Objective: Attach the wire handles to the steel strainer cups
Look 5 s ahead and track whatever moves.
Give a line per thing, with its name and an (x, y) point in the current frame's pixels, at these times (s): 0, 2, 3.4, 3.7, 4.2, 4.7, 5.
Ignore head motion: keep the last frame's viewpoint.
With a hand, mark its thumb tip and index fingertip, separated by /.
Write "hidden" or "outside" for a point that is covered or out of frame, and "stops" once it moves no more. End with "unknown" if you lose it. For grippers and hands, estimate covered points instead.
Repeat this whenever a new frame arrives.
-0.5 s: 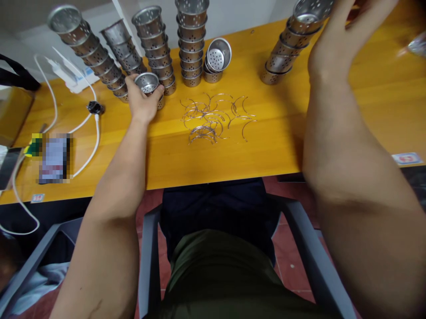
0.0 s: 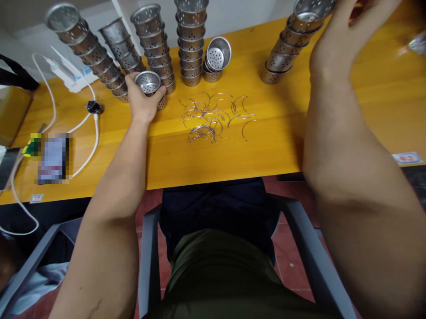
perforated steel strainer cup: (148, 83) (168, 80) (188, 93) (189, 94) (184, 94) (191, 96) (197, 98)
curved wire handle: hidden hidden (217, 79) (217, 79) (217, 77) (217, 73) (220, 70)
left hand: (171, 88)/(140, 75) (188, 92)/(162, 60) (200, 118)/(184, 77) (200, 116)/(185, 79) (199, 118)/(180, 81) (199, 119)/(187, 81) (199, 127)/(190, 85)

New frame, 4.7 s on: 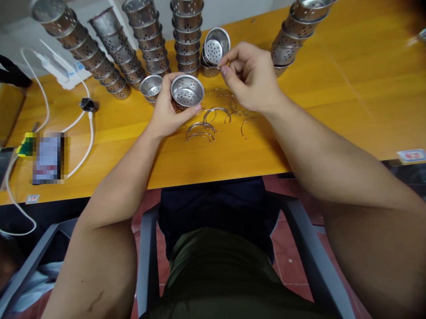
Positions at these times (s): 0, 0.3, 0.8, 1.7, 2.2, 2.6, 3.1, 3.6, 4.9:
perforated steel strainer cup: (187, 92) (193, 94) (181, 93) (189, 97) (193, 101) (194, 101) (199, 99) (192, 99) (196, 101)
curved wire handle: (214, 67) (216, 64) (215, 65) (212, 73) (203, 87) (204, 87) (199, 85) (198, 102) (200, 98)
left hand: (196, 117)/(183, 76) (196, 125)/(187, 80) (197, 118)/(181, 78) (201, 121)/(190, 86) (204, 124)/(193, 92) (206, 121)/(193, 92) (212, 122)/(198, 87) (207, 117)/(193, 94) (209, 123)/(195, 93)
right hand: (206, 73)/(220, 74) (212, 74)/(224, 73) (209, 73)/(224, 73) (209, 80)/(218, 80) (195, 96)/(208, 90) (194, 93)/(205, 93) (191, 96)/(200, 92) (191, 110)/(205, 100) (196, 103)/(208, 98)

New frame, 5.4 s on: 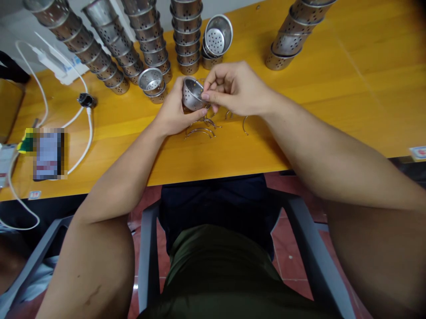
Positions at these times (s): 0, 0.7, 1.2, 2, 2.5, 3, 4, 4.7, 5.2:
perforated steel strainer cup: (194, 94) (194, 94) (192, 92) (192, 92) (192, 92) (192, 92) (188, 88) (238, 61) (248, 61)
curved wire handle: (196, 93) (194, 93) (195, 92) (196, 94) (197, 93) (197, 93) (197, 90) (243, 58) (251, 57)
left hand: (207, 114)/(194, 84) (207, 116)/(195, 81) (206, 109)/(195, 77) (207, 107)/(197, 79) (206, 111)/(196, 78) (208, 109)/(198, 78) (203, 108)/(189, 69) (199, 104)/(191, 72) (203, 109)/(198, 87)
right hand: (188, 104)/(204, 95) (195, 102)/(202, 103) (194, 99)/(200, 101) (191, 99)/(201, 101) (194, 98)/(203, 100) (194, 101)/(203, 102) (198, 100)/(198, 95) (242, 68)/(241, 68) (242, 69)/(240, 57)

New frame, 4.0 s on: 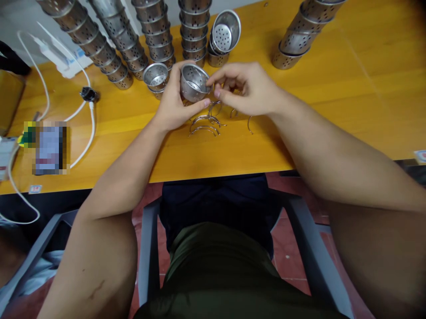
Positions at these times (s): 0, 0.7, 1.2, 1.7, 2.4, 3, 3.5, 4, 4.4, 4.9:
perforated steel strainer cup: (195, 83) (246, 57) (255, 58) (264, 56) stops
perforated steel strainer cup: (156, 77) (156, 77) (156, 77) (154, 76) (159, 77) (162, 75) (188, 77) (193, 84) (192, 83) (202, 102)
curved wire handle: (203, 86) (250, 55) (258, 55) hidden hidden hidden hidden hidden hidden hidden
curved wire handle: hidden hidden hidden hidden hidden (217, 104) (217, 105) (217, 103) (219, 92) (218, 75)
left hand: (208, 105)/(196, 65) (204, 101)/(197, 68) (207, 106)/(203, 84) (180, 90)/(179, 58) (173, 81)/(153, 70) (178, 80)/(153, 68) (201, 95)/(184, 49) (205, 105)/(196, 65) (202, 106)/(191, 60) (206, 128)/(207, 89)
right hand: (204, 97)/(204, 91) (248, 65)/(248, 65) (249, 67)/(247, 55) (224, 89)/(223, 82) (224, 89)/(221, 85) (211, 115)/(218, 102) (217, 108)/(224, 103) (219, 107)/(224, 103) (226, 100)/(227, 94) (212, 82)/(224, 75)

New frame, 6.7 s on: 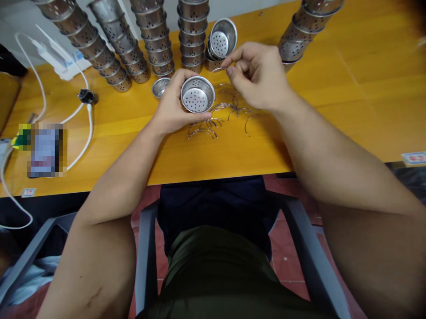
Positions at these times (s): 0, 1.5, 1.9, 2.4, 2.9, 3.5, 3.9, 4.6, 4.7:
curved wire handle: (217, 70) (215, 77) (217, 76) (217, 74) (217, 74) (217, 74) (217, 75) (211, 85) (210, 84)
left hand: (207, 120)/(198, 80) (204, 121)/(198, 76) (202, 118)/(200, 82) (204, 116)/(200, 79) (202, 113)/(200, 78) (206, 120)/(200, 82) (202, 113)/(200, 75) (211, 122)/(204, 87) (212, 121)/(203, 85)
right hand: (214, 77)/(225, 75) (211, 86)/(219, 83) (212, 86)/(219, 81) (214, 85)/(220, 81) (215, 85)/(221, 81) (212, 84)/(220, 80) (212, 85)/(221, 82) (204, 97)/(214, 90) (204, 96)/(212, 89)

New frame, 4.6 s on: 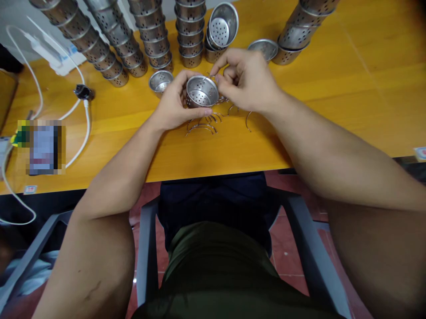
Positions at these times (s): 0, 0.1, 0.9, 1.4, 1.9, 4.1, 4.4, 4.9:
perforated steel strainer cup: (202, 92) (202, 91) (203, 90) (199, 89) (199, 88) hidden (263, 41) (264, 39)
curved wire handle: (210, 77) (208, 77) (200, 73) (206, 94) (204, 93) hidden (266, 44) (266, 46)
left hand: (210, 117)/(202, 80) (211, 115)/(202, 78) (218, 107)/(204, 77) (213, 108)/(202, 84) (210, 111)/(204, 81) (196, 98)/(194, 67) (197, 99)/(197, 74) (204, 97)/(202, 82)
right hand: (203, 90)/(212, 83) (203, 90)/(211, 82) (206, 90)/(208, 81) (204, 105)/(213, 96) (201, 104)/(211, 94) unknown

